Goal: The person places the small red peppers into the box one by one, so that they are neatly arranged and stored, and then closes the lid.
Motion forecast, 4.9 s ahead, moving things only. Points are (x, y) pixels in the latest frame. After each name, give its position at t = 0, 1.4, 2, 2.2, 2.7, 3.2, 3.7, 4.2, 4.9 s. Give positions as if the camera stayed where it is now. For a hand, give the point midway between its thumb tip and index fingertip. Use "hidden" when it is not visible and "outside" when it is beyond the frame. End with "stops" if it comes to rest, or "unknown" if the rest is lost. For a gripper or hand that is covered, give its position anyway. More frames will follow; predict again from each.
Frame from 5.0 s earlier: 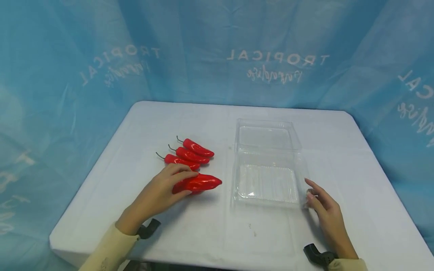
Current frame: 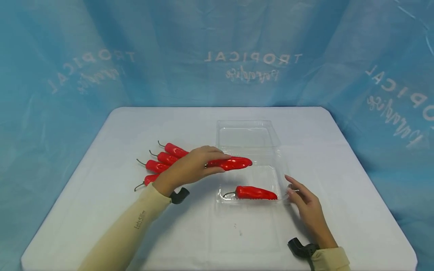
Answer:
red pepper: (229, 163) (256, 182) stops
red pepper: (159, 180) (159, 180) (159, 180) (159, 180) (164, 180) (164, 180) (166, 170) (195, 157) (239, 159)
left hand: (222, 166) (234, 168) (164, 159) (156, 171) (157, 182) (156, 181) (158, 171) (189, 159) (232, 161)

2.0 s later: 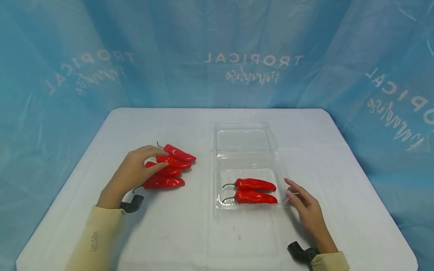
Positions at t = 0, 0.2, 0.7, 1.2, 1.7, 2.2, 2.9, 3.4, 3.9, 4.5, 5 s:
red pepper: (163, 182) (163, 182) (163, 183) (163, 183) (165, 173) (195, 160) (239, 162) (255, 173) stops
left hand: (164, 162) (155, 173) (156, 185) (155, 184) (157, 173) (188, 162) (232, 164) (247, 173) (247, 173) (224, 164) (167, 159)

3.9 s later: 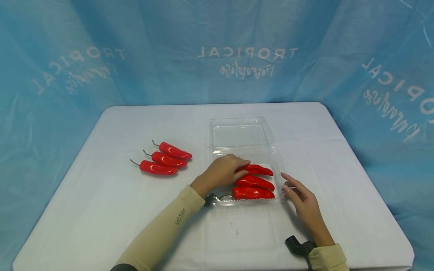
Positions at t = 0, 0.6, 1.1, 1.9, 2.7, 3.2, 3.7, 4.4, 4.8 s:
red pepper: (158, 169) (158, 169) (158, 169) (158, 172) (158, 174) (157, 174) (160, 170) (191, 164) (223, 167)
left hand: (243, 169) (219, 160) (162, 157) (148, 173) (149, 175) (149, 176) (151, 172) (182, 168) (215, 170)

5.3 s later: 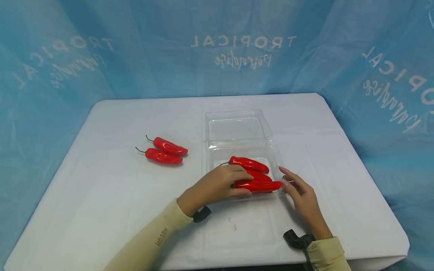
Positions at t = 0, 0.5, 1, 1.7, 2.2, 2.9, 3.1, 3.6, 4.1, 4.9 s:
red pepper: (163, 157) (163, 157) (163, 157) (163, 157) (163, 156) (162, 160) (164, 161) (161, 161) (194, 150) (250, 169)
left hand: (246, 187) (243, 185) (215, 169) (161, 159) (153, 158) (153, 162) (152, 164) (150, 164) (184, 154) (239, 171)

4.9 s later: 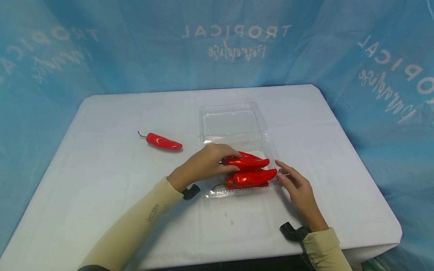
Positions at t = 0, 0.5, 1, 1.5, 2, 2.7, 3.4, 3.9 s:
red pepper: (163, 142) (163, 142) (163, 142) (163, 142) (163, 142) (164, 141) (164, 136) (192, 129)
left hand: (235, 166) (238, 168) (207, 149) (171, 148) (151, 138) (148, 142) (148, 138) (174, 131)

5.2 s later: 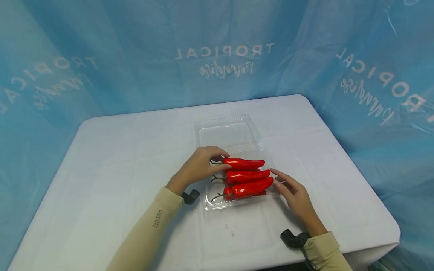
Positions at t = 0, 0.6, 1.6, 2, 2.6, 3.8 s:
clear plastic box with hinged lid: (231, 163) (231, 163) (234, 159) (234, 154) (240, 173) (239, 176)
left hand: (225, 163) (206, 148) (193, 142) (192, 144) (193, 162) (202, 208)
right hand: (268, 176) (268, 177) (268, 177) (268, 177) (277, 170) (274, 175)

